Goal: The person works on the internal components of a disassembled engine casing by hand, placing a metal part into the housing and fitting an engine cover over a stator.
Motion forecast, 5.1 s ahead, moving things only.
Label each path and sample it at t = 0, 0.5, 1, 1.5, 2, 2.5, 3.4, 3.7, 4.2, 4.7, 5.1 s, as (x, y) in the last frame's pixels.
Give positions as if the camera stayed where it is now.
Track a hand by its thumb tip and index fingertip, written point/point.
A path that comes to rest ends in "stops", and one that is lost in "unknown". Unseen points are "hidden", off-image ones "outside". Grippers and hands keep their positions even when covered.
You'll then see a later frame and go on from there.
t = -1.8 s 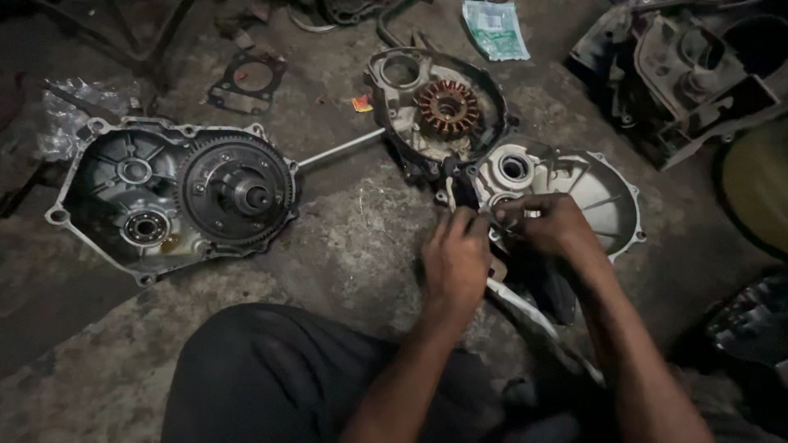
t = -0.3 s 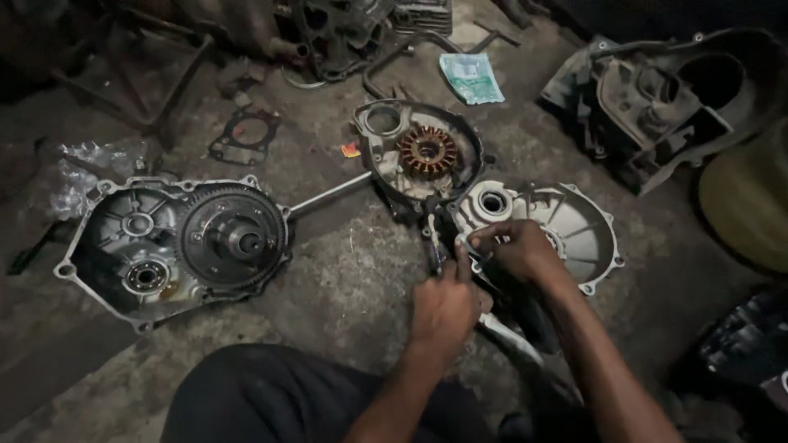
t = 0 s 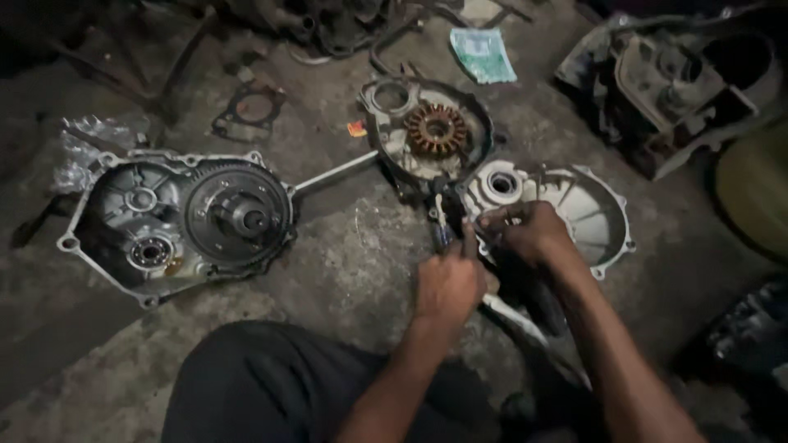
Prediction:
thin metal scraper blade: (477, 225) (477, 217) (494, 207) (478, 216) (478, 218) (482, 220) (476, 212) (468, 211) stops
left hand: (479, 267)/(462, 217) (471, 263)/(460, 211) (462, 236)/(455, 210) (469, 234)/(462, 222) (465, 236)/(476, 216) (456, 237)/(475, 212) (471, 260)/(464, 211) (474, 267)/(459, 215) stops
right hand: (489, 230)/(489, 223) (482, 217)/(483, 215) (498, 211)/(509, 201) (493, 217)/(488, 207) (490, 225)/(487, 217) (491, 224)/(483, 225) (491, 220)/(482, 210) (488, 222)/(477, 212) (502, 222)/(485, 215) (492, 215)/(481, 212) (486, 216)/(477, 209)

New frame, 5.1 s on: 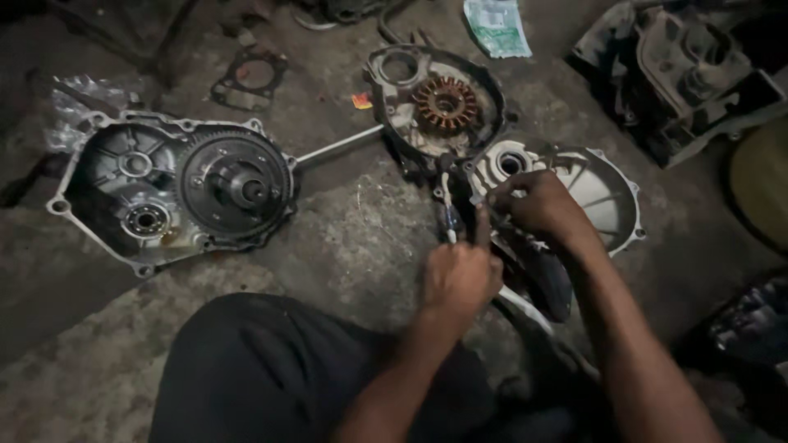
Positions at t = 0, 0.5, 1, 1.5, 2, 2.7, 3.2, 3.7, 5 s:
left hand: (491, 258)/(476, 201) (490, 261)/(476, 202) (495, 263)/(475, 203) (501, 273)/(476, 209) (493, 263)/(474, 200) (502, 273)/(477, 207) (494, 264)/(478, 205) (494, 262)/(480, 270) (496, 261)/(472, 203)

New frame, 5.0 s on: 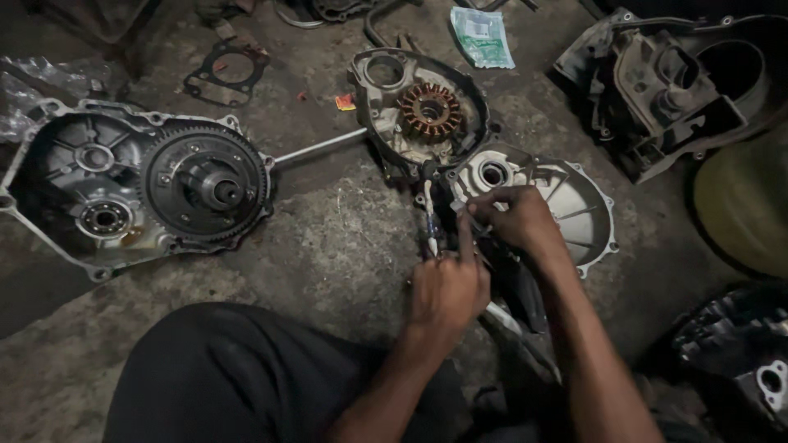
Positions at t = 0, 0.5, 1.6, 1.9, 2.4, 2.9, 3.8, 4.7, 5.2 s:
thin metal scraper blade: (465, 207) (465, 210) (466, 198) (467, 196) (471, 196) (476, 197) (455, 182) (491, 161) (505, 159)
left hand: (478, 268)/(455, 209) (475, 275)/(457, 207) (473, 260)/(457, 195) (473, 256)/(462, 261) (481, 258)/(464, 254) (486, 266)/(462, 217) (447, 206)/(441, 195) (520, 405)/(516, 388) (490, 420)/(524, 411)
right hand: (477, 209)/(478, 205) (478, 213)/(476, 206) (482, 205)/(478, 201) (481, 201)/(478, 202) (475, 195)/(472, 196) (492, 202)/(487, 199) (473, 203)/(471, 187) (486, 172)/(495, 165) (496, 169)/(501, 174)

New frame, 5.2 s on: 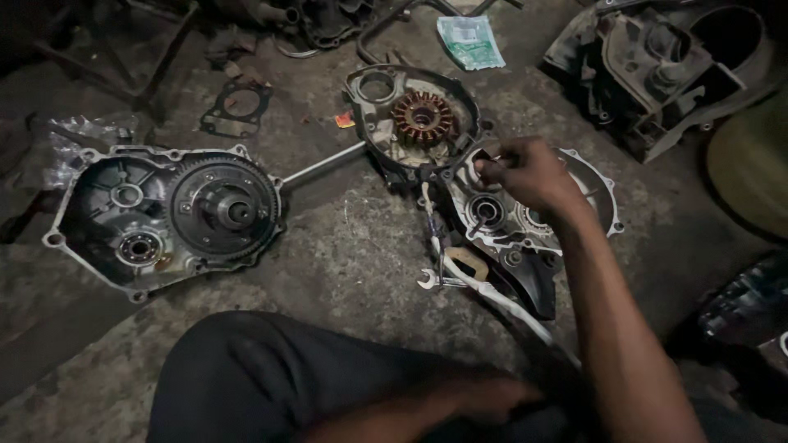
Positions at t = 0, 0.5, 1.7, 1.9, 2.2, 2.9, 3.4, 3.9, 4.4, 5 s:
left hand: (509, 420)/(544, 410) (494, 415)/(529, 405) (497, 418)/(535, 406) (495, 412)/(528, 404) (498, 411)/(534, 399) (502, 416)/(529, 404) (409, 439)/(410, 395) outside/(385, 404) outside/(384, 410) outside/(381, 417)
right hand: (481, 170)/(488, 174) (491, 170)/(495, 171) (485, 175)/(491, 178) (480, 177)/(486, 176) (478, 176)/(484, 175) (477, 176)/(487, 178) (478, 180)/(486, 177) (479, 182)/(488, 171) (491, 183)/(496, 174) (490, 188)/(497, 177)

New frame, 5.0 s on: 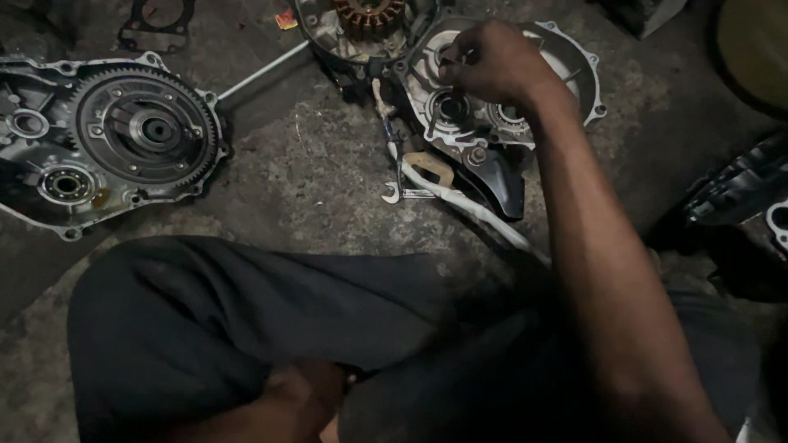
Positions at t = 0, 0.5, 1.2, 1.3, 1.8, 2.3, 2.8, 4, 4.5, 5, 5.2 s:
thin metal scraper blade: (452, 62) (450, 67) (452, 70) (451, 68) (449, 69) hidden hidden (422, 90) (433, 113) (432, 123) (410, 108)
left hand: (349, 369)/(342, 339) (346, 367)/(340, 338) (346, 367)/(339, 343) (347, 368)/(340, 344) (320, 363)/(312, 341) (354, 371)/(346, 352) (353, 376)/(346, 358) (401, 108)/(402, 89) (385, 90)/(384, 81) (385, 94)/(389, 82) (387, 94)/(391, 82)
right hand: (445, 79)/(455, 66) (444, 85)/(454, 73) (447, 84)/(454, 67) (444, 81)/(456, 63) (446, 82)/(455, 68) (420, 71)/(425, 39) (415, 78)/(410, 47) (428, 91)/(428, 79) (434, 119)/(431, 114) (438, 118)/(435, 107) (434, 114)/(420, 102)

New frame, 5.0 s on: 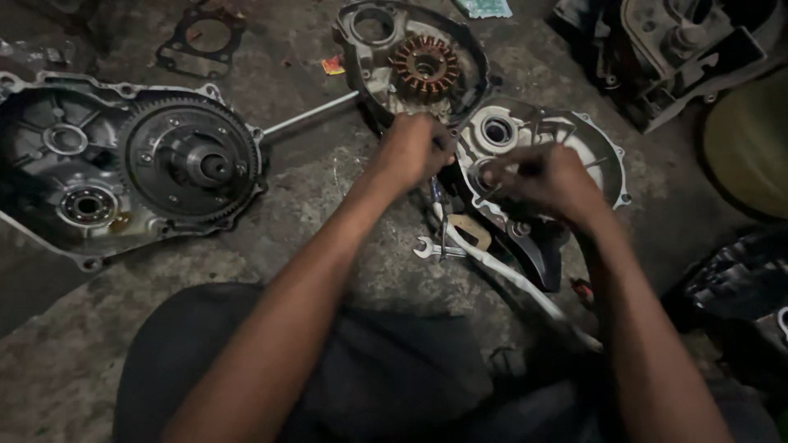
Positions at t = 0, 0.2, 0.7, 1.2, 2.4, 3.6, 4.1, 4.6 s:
thin metal scraper blade: (489, 188) (470, 172) (473, 175) (477, 167) (476, 162) (474, 168) (470, 166) (466, 166)
left hand: (446, 155)/(451, 145) (449, 156)/(454, 146) (465, 177)/(470, 166) (458, 200)/(469, 159) (454, 210)/(462, 152) (463, 220)/(464, 154) (459, 224)/(458, 159) (463, 229)/(459, 159)
right hand: (496, 185)/(493, 173) (493, 181)/(481, 168) (483, 180)/(483, 171) (473, 171)/(482, 162) (485, 169)/(482, 163) (485, 172)/(484, 170) (482, 174)/(480, 168) (479, 175)/(480, 174)

